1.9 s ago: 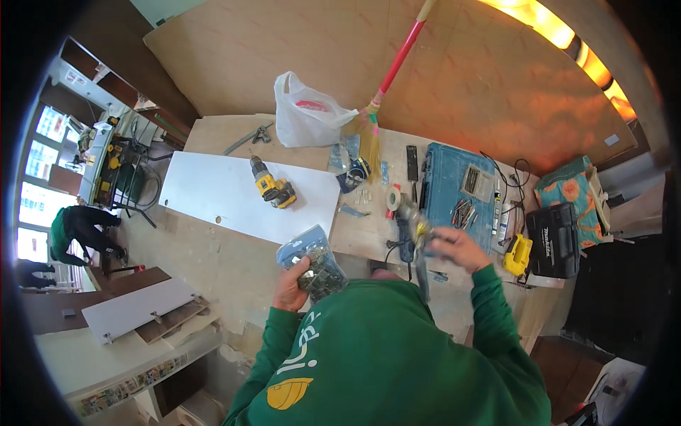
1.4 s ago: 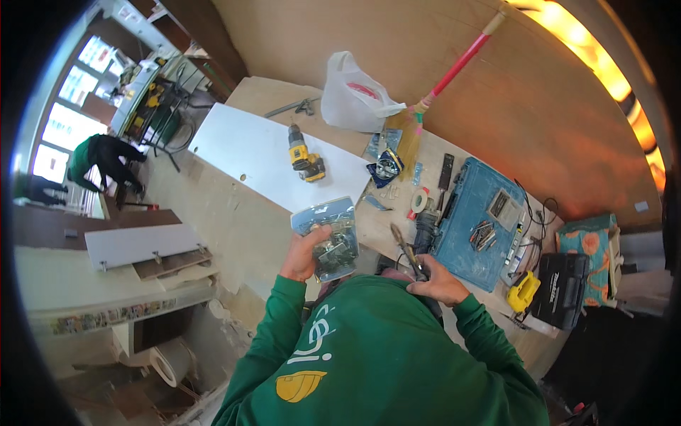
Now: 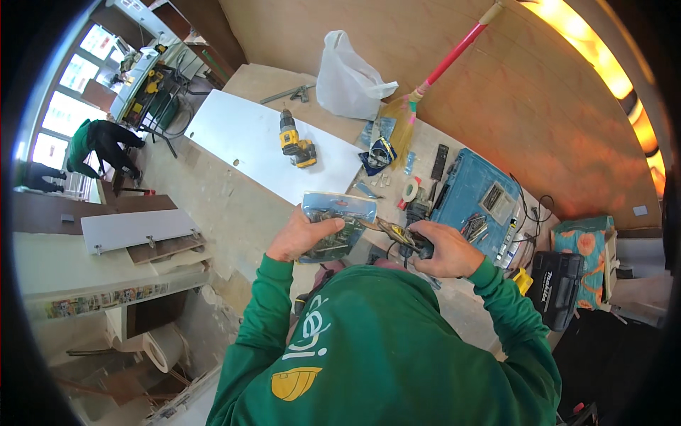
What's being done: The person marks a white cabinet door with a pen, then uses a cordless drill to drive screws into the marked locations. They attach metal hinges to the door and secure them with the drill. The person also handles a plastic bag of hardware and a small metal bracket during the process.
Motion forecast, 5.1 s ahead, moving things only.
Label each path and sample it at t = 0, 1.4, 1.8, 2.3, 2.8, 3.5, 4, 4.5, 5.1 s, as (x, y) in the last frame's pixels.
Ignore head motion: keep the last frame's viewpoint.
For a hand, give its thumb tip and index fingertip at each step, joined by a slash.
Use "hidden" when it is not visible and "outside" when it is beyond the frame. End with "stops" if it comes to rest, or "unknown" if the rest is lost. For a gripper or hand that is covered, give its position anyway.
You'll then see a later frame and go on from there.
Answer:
metal snips with black and yellow handles: (398, 233) (400, 243) (389, 247) (394, 242) (406, 244) (387, 230) (390, 223) (399, 232) (411, 238)
clear plastic hinge bag: (335, 226) (354, 238) (351, 241) (357, 239) (363, 236) (362, 233) (354, 233) (353, 236) (366, 235)
bunch of metal cabinet hinges: (330, 242) (344, 257) (341, 260) (346, 259) (354, 254) (351, 255) (356, 244) (347, 254) (353, 252)
left hand: (341, 222)/(343, 203) (360, 237)/(367, 217) (356, 243)/(360, 228) (361, 243)/(366, 219) (370, 245)/(380, 218) (372, 246)/(379, 223) (365, 240)/(367, 223) (356, 241)/(360, 219) (372, 240)/(378, 222)
right hand: (415, 265)/(413, 229) (403, 265)/(403, 233) (398, 271)/(399, 237) (413, 274)/(412, 236) (404, 269)/(405, 235) (401, 263)/(400, 230) (401, 255)/(405, 231) (414, 264)/(412, 232) (420, 270)/(418, 239)

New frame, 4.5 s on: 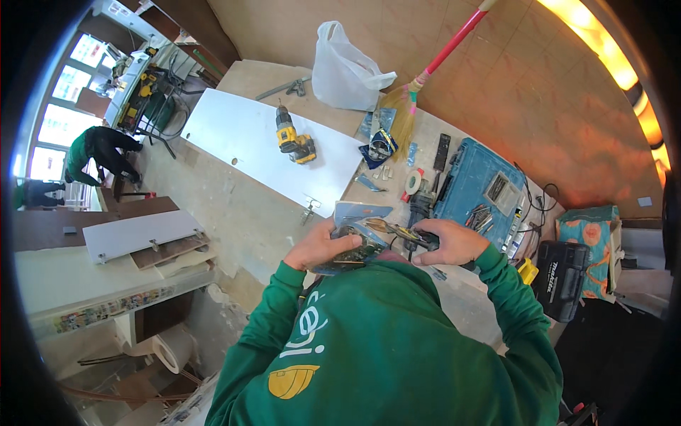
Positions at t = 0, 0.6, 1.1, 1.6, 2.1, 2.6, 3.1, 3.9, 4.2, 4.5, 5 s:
metal snips with black and yellow handles: (403, 233) (415, 238) (405, 236) (407, 232) (410, 230) (408, 228) (398, 222) (467, 182) stops
clear plastic hinge bag: (356, 236) (368, 234) (365, 239) (370, 235) (371, 237) (374, 236) (366, 235) (349, 238) (345, 239) (367, 225) (369, 225)
bunch of metal cabinet hinges: (351, 255) (357, 253) (363, 256) (361, 253) (366, 249) (369, 246) (360, 246) (361, 234) (354, 234) (373, 224) (382, 216)
dark blue packaging header strip: hidden hidden hidden hidden hidden hidden hidden (334, 166) (324, 166) (358, 162) (359, 174)
left hand: (359, 242)/(362, 218) (375, 240)/(381, 220) (378, 244)/(384, 222) (378, 237)/(385, 219) (385, 235)/(394, 208) (387, 230)/(392, 196) (382, 227)/(381, 202) (364, 185)/(377, 193) (355, 181)/(368, 193) (375, 179)/(377, 191) (364, 197)/(372, 199)
right hand: (419, 262)/(417, 229) (425, 269)/(423, 236) (415, 266)/(413, 231) (420, 264)/(417, 231) (420, 259)/(420, 222) (415, 251)/(421, 218) (405, 249)/(410, 223) (453, 183)/(467, 196) (452, 184)/(477, 190) (392, 185)/(382, 188) (393, 195)/(378, 198)

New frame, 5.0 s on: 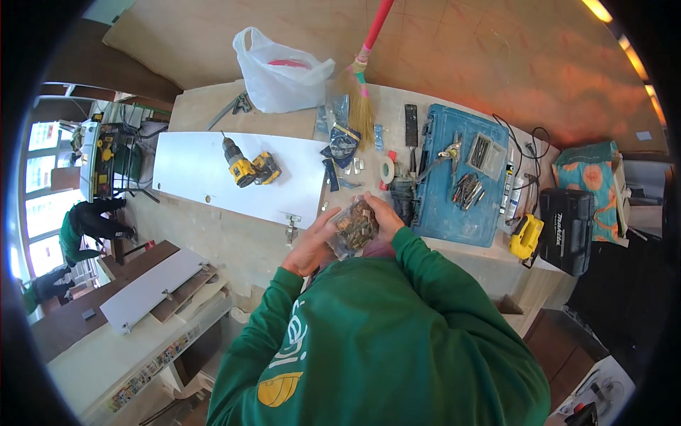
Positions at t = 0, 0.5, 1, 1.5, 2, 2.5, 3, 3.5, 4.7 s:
clear plastic hinge bag: (353, 227) (348, 222) (357, 146) (386, 121) stops
bunch of metal cabinet hinges: (360, 224) (369, 208) (390, 231) (353, 237) (352, 221) (357, 206) (339, 218) (349, 224) (362, 200)
dark blue packaging header strip: (331, 175) (331, 175) (331, 175) (331, 175) (331, 175) (331, 175) (331, 175) (333, 180) (373, 177)
left hand: (332, 218)/(344, 210) (329, 205)/(340, 201) (328, 159)/(325, 162) (350, 227)/(357, 225) (341, 214)/(347, 211) (347, 199)/(345, 195) (326, 214)/(327, 210) (337, 219)/(339, 216) (351, 198)/(346, 192)
right hand: (367, 194)/(353, 200) (372, 182)/(364, 190) (392, 204)/(387, 211) (352, 204)/(347, 212) (354, 194)/(350, 200) (363, 189)/(358, 190) (368, 182)/(371, 176) (346, 170)/(345, 159) (368, 157)/(369, 155)

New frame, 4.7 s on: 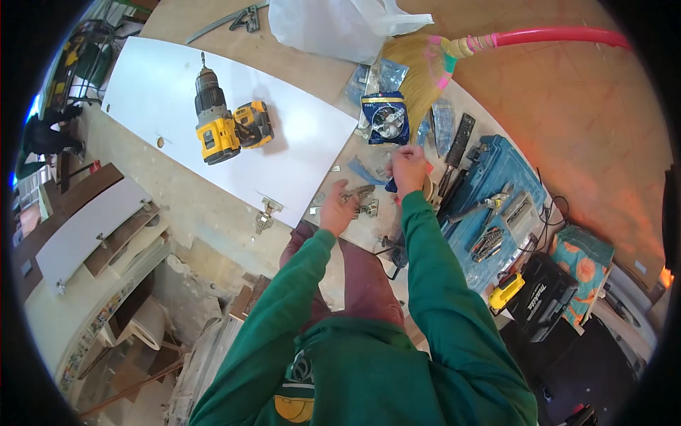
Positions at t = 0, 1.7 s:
bunch of metal cabinet hinges: (363, 200) (339, 183)
dark blue packaging header strip: (393, 184) (400, 168)
left hand: (353, 197)/(347, 185) (256, 322)/(263, 333)
right hand: (394, 154)/(395, 151) (352, 194)/(372, 189)

